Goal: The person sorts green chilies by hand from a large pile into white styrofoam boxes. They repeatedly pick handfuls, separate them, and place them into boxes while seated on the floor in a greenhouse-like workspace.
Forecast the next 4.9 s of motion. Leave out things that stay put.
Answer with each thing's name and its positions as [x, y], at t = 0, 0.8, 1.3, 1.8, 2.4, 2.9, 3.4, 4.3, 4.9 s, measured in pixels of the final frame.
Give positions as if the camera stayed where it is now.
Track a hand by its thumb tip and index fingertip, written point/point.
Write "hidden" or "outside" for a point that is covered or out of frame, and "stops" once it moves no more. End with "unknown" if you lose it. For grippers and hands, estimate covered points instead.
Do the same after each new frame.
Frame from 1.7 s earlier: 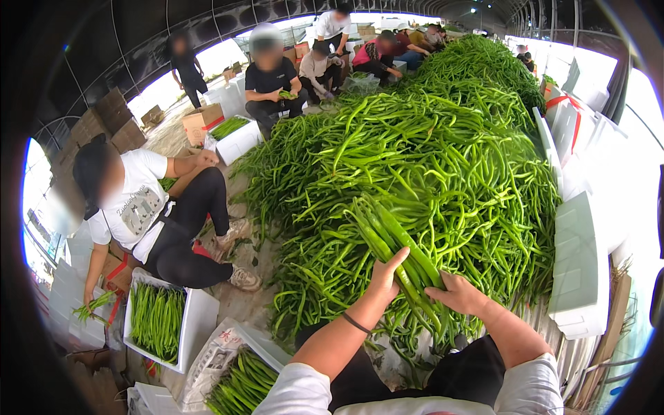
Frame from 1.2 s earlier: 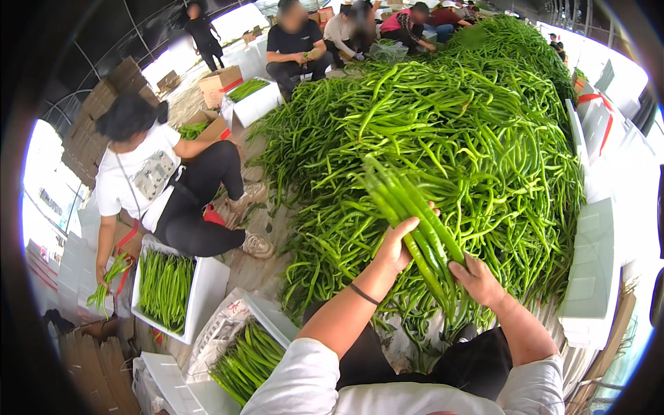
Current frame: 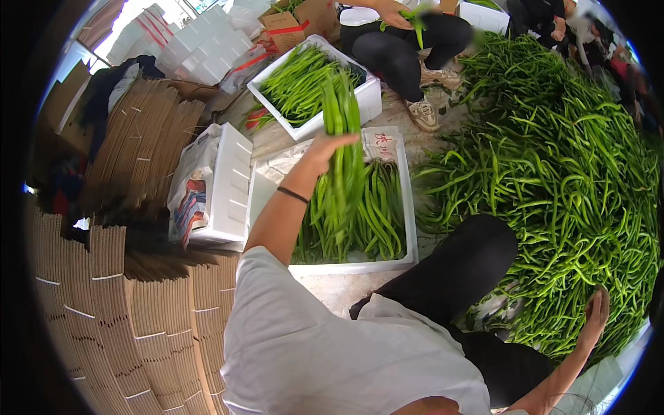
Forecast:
bunch of green chilies: [342, 156] [350, 202] hidden hidden hidden hidden hidden hidden hidden
bunch of green chilies: hidden hidden hidden hidden hidden hidden [605, 292] [590, 253] [584, 228]
left hand: [357, 139]/[356, 138] [395, 197]/[382, 177] [389, 205]/[391, 190] [584, 228]/[589, 220] [559, 268]/[565, 264] [566, 267]/[572, 262] [590, 288]/[603, 290] [594, 258]/[593, 266] [589, 228]/[588, 236]
right hand: [600, 294]/[598, 287] [586, 296]/[584, 293] [574, 310]/[573, 309] [584, 322]/[582, 323] [588, 312]/[586, 321] [576, 345]/[573, 351] [594, 318]/[582, 320] [584, 268]/[579, 263] [580, 312]/[578, 322]

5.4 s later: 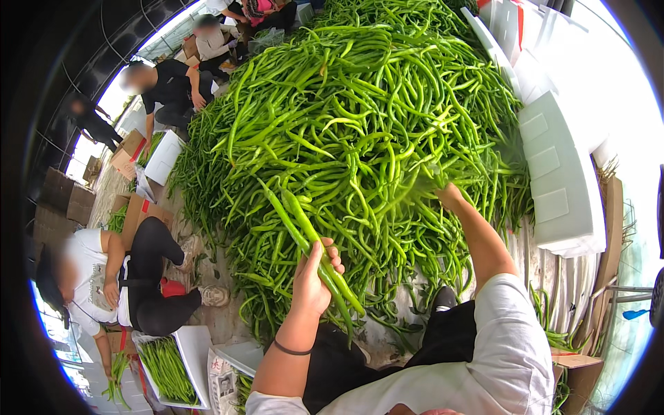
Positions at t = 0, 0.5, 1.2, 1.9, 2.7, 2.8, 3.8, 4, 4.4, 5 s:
bunch of green chilies: [315, 249] [312, 254] [313, 262] [371, 237] [362, 279] [349, 269] [361, 255] [384, 259] [384, 266] [361, 264]
handful of green chilies: hidden [455, 196] [479, 214] [565, 263] [529, 232] [490, 220] [389, 235] [391, 227] [404, 214] hidden
left hand: [317, 242]/[329, 242] [314, 246]/[326, 243] [327, 267]/[339, 274] [398, 267]/[386, 270] [390, 296]/[386, 297] [374, 282]/[376, 275] [370, 272]/[357, 255] [382, 273]/[371, 260] [385, 283]/[375, 271] [381, 281]/[384, 268]
right hand: [435, 190]/[443, 195] [479, 214]/[487, 203] [520, 236]/[523, 227] [617, 303]/[626, 261] [603, 277]/[594, 218] [559, 262]/[548, 221] [415, 253]/[405, 250] [414, 243]/[404, 239] [426, 241]/[418, 232] [410, 237]/[407, 215]

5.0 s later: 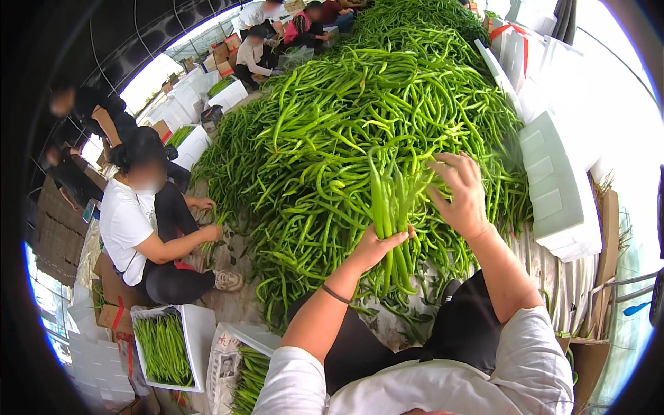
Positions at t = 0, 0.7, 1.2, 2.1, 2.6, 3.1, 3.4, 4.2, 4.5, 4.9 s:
bunch of green chilies: [391, 223] [395, 227] [401, 235] [402, 237] [414, 246] [400, 237] [346, 216] [340, 217] [350, 225] [371, 226]
long green chili: hidden hidden hidden hidden hidden hidden hidden [446, 183] [453, 197] [432, 217]
left hand: [407, 236]/[410, 228] [407, 235]/[412, 222] [413, 245]/[421, 231] [413, 251]/[423, 247] [417, 258]/[430, 260] [409, 258]/[413, 245] [366, 224]/[359, 214] [351, 211]/[346, 206] [363, 221]/[357, 214] [386, 231]/[382, 223]
right hand: [433, 190]/[432, 169] [408, 212]/[402, 208] [410, 207]/[406, 202] [402, 219]/[399, 212] [421, 195]/[413, 191] [401, 203]/[388, 197] [445, 201]/[447, 199] [443, 186]/[441, 183] [459, 189]/[454, 186] [432, 209]/[430, 208]

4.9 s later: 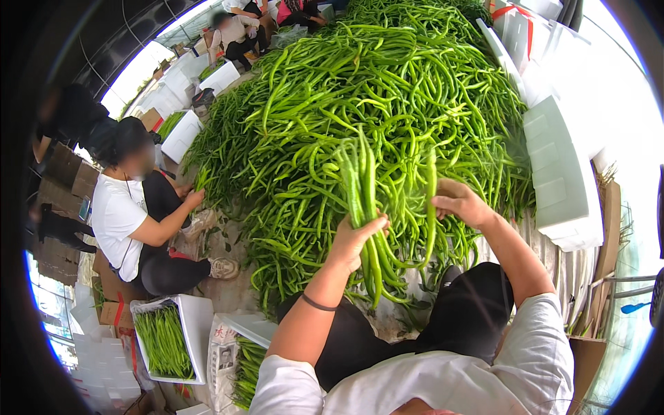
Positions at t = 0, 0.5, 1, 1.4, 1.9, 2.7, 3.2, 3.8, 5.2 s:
bunch of green chilies: [365, 216] [377, 218] [356, 204] [348, 205] [361, 232] [356, 221] [368, 234] [389, 226] outside
left hand: [382, 221]/[377, 212] [394, 228]/[390, 219] [374, 215]/[367, 205] [366, 210]/[361, 201] [362, 213]/[372, 213] [365, 216]/[366, 201] [370, 223]/[377, 215] [386, 211]/[385, 186] outside
right hand: [432, 197]/[429, 195] [428, 183]/[426, 184] [454, 175]/[455, 168] [492, 204]/[492, 202] [423, 194]/[402, 185] [381, 199]/[359, 168] [393, 194]/[364, 167] [386, 181]/[380, 165] [473, 177]/[473, 176]

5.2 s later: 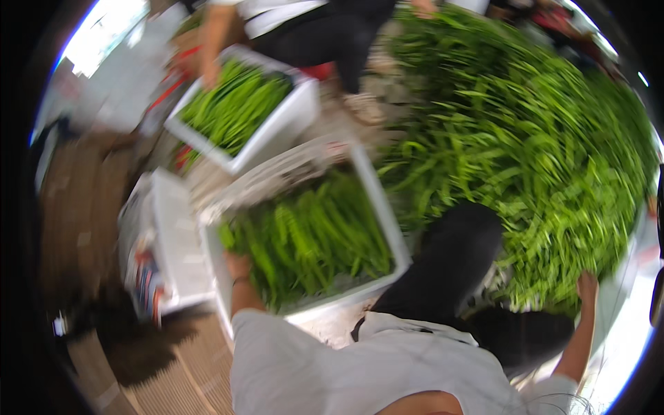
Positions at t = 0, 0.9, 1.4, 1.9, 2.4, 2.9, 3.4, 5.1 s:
bunch of green chilies: hidden hidden hidden [538, 134] [539, 128] [548, 139] [577, 203] [555, 208]
handful of green chilies: hidden hidden hidden hidden hidden [573, 208] [585, 233] [611, 257]
left hand: [248, 257]/[231, 251] [443, 77]/[419, 52] [551, 162]/[562, 145] [537, 132]/[536, 129] [543, 129]/[538, 126] [554, 142]/[551, 145] [582, 211]/[581, 207] [567, 184]/[570, 187]
right hand: [585, 272]/[582, 271] [537, 226]/[538, 223] [544, 203]/[544, 199] [505, 183]/[504, 175] [512, 207]/[512, 200] [583, 220]/[584, 209] [604, 238]/[597, 233] [612, 254]/[614, 245]

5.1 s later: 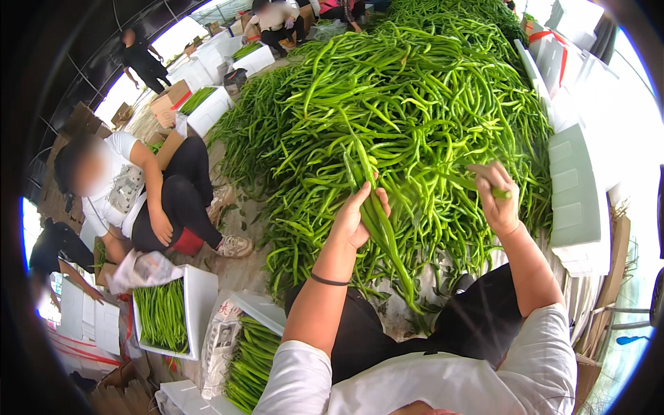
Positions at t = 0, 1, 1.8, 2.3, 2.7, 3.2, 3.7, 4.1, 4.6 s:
bunch of green chilies: [376, 216] [417, 219] [416, 240] [411, 242] [414, 246] [323, 183] [295, 178] [296, 188] [297, 178]
left hand: [365, 184]/[375, 178] [413, 214]/[419, 207] [411, 211]/[418, 202] [410, 215]/[417, 205] [420, 225]/[432, 225] [343, 183]/[341, 182] [310, 165]/[306, 162] [308, 175]/[304, 171] [315, 168]/[311, 161]
right hand: [478, 180]/[471, 169] [417, 194]/[417, 197] [413, 202]/[414, 193] [407, 206]/[406, 205] [408, 209]/[397, 212] [384, 182]/[379, 175] [378, 212]/[375, 209] [425, 191]/[422, 187] [448, 182]/[448, 183]

